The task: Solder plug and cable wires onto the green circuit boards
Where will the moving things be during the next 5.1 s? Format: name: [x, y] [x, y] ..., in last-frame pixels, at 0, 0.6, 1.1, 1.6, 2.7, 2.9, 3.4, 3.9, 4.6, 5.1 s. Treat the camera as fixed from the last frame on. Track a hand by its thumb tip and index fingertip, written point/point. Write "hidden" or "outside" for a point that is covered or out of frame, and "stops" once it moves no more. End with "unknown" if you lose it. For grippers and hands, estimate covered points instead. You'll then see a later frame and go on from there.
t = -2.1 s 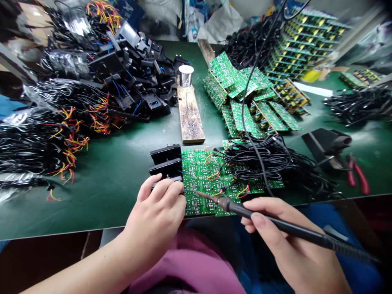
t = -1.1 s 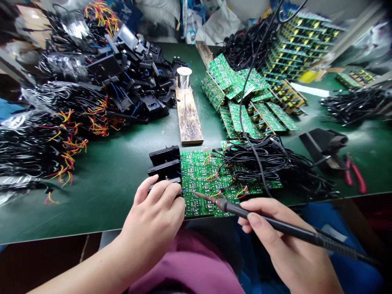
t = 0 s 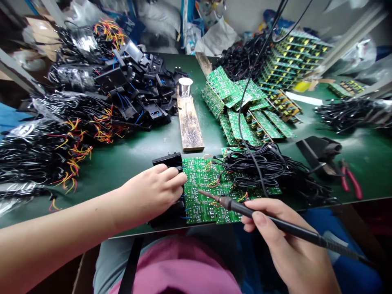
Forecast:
black soldering iron: [281, 224] [279, 221] [265, 211] [258, 205] [267, 193] [266, 195] [251, 178] [265, 206] [257, 206] [258, 210]
left hand: [174, 193]/[174, 193] [185, 194]/[180, 199] [186, 195]/[181, 200] [184, 198]/[180, 201] [182, 198]/[180, 200] [182, 198]/[180, 199] [186, 198]/[180, 198] [184, 191]/[180, 194] stops
right hand: [254, 213]/[246, 206] [251, 211]/[245, 205] [241, 202]/[235, 202] [235, 199]/[230, 200] [246, 189]/[241, 185] [246, 191]/[241, 188] [233, 172]/[227, 167] [243, 201]/[236, 195] [234, 199]/[229, 196] [234, 202]/[229, 199]

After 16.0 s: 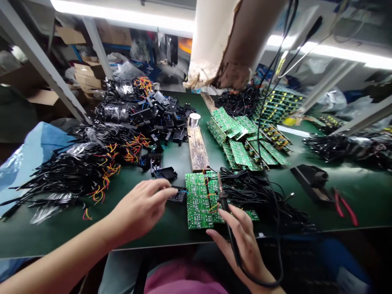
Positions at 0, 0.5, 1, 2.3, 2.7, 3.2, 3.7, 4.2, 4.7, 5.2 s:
black soldering iron: [228, 219] [246, 216] [242, 213] [247, 211] [252, 210] [257, 195] [247, 192] [243, 194] [228, 180] [226, 171]
black plug housing: [178, 196] [176, 210] [170, 215] stops
black plug housing: [165, 174] [165, 174] [166, 173] [169, 202] stops
black plug housing: [156, 163] [156, 163] [156, 163] [154, 168] [164, 176] [173, 169] [172, 185] stops
black plug housing: hidden hidden hidden hidden [156, 153] [156, 153] [158, 154] [161, 169] [165, 172] [172, 167]
left hand: [166, 198]/[180, 191] [169, 213]/[178, 205] [155, 172]/[155, 170] [167, 174]/[162, 171] [162, 172]/[163, 167] [167, 172]/[176, 163] [155, 161]/[160, 153] [161, 165]/[170, 156] [162, 172]/[161, 172] [171, 168]/[173, 161]
right hand: [214, 225]/[219, 211] [226, 223]/[236, 208] [226, 220]/[232, 206] [232, 219]/[236, 207] [238, 217]/[241, 205] [237, 202]/[244, 186] [233, 199]/[237, 188] [227, 197]/[231, 185] [217, 183]/[217, 169] [212, 173]/[211, 161]

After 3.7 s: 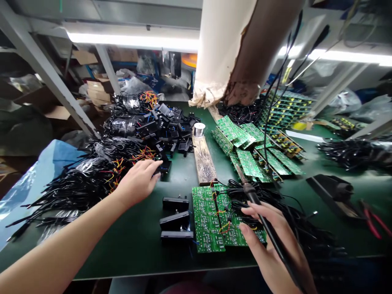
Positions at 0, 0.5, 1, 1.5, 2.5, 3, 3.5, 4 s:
black soldering iron: [262, 215] [258, 217] [239, 202] [236, 191] [253, 187] [249, 182] [236, 176] [236, 175]
black plug housing: [163, 168] [167, 184] [171, 186] [178, 182] [181, 184] [181, 187] hidden hidden
left hand: [160, 176]/[165, 167] [166, 180]/[175, 170] [167, 186]/[167, 186] [177, 183]/[178, 175] [180, 183]/[187, 186] [186, 187]/[186, 190] [193, 184]/[191, 190] [190, 184]/[190, 190]
right hand: [246, 223]/[250, 210] [239, 220]/[242, 206] [227, 204]/[226, 189] [221, 192]/[220, 179] [239, 181]/[236, 177] [238, 175]/[235, 176] [222, 171]/[221, 172] [221, 170]/[221, 172]

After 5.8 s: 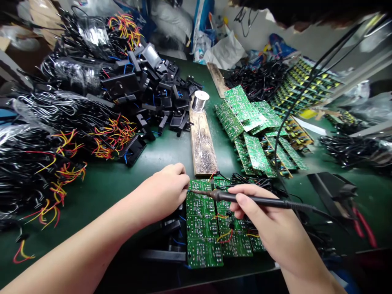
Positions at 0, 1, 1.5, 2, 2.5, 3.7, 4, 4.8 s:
black soldering iron: [248, 199] [265, 189] [251, 175] [253, 177] [266, 189] [253, 205] [251, 204] [258, 201]
left hand: [187, 187]/[183, 194] [187, 187]/[183, 194] [188, 187]/[182, 194] [187, 188]/[182, 193] [187, 184]/[183, 190] [187, 182]/[183, 185] stops
right hand: [238, 195]/[230, 193] [249, 183]/[243, 178] [233, 169]/[227, 166] [234, 170]/[229, 166] [248, 184]/[241, 175] [232, 197]/[224, 191] [231, 198]/[223, 192] [239, 194]/[232, 186]

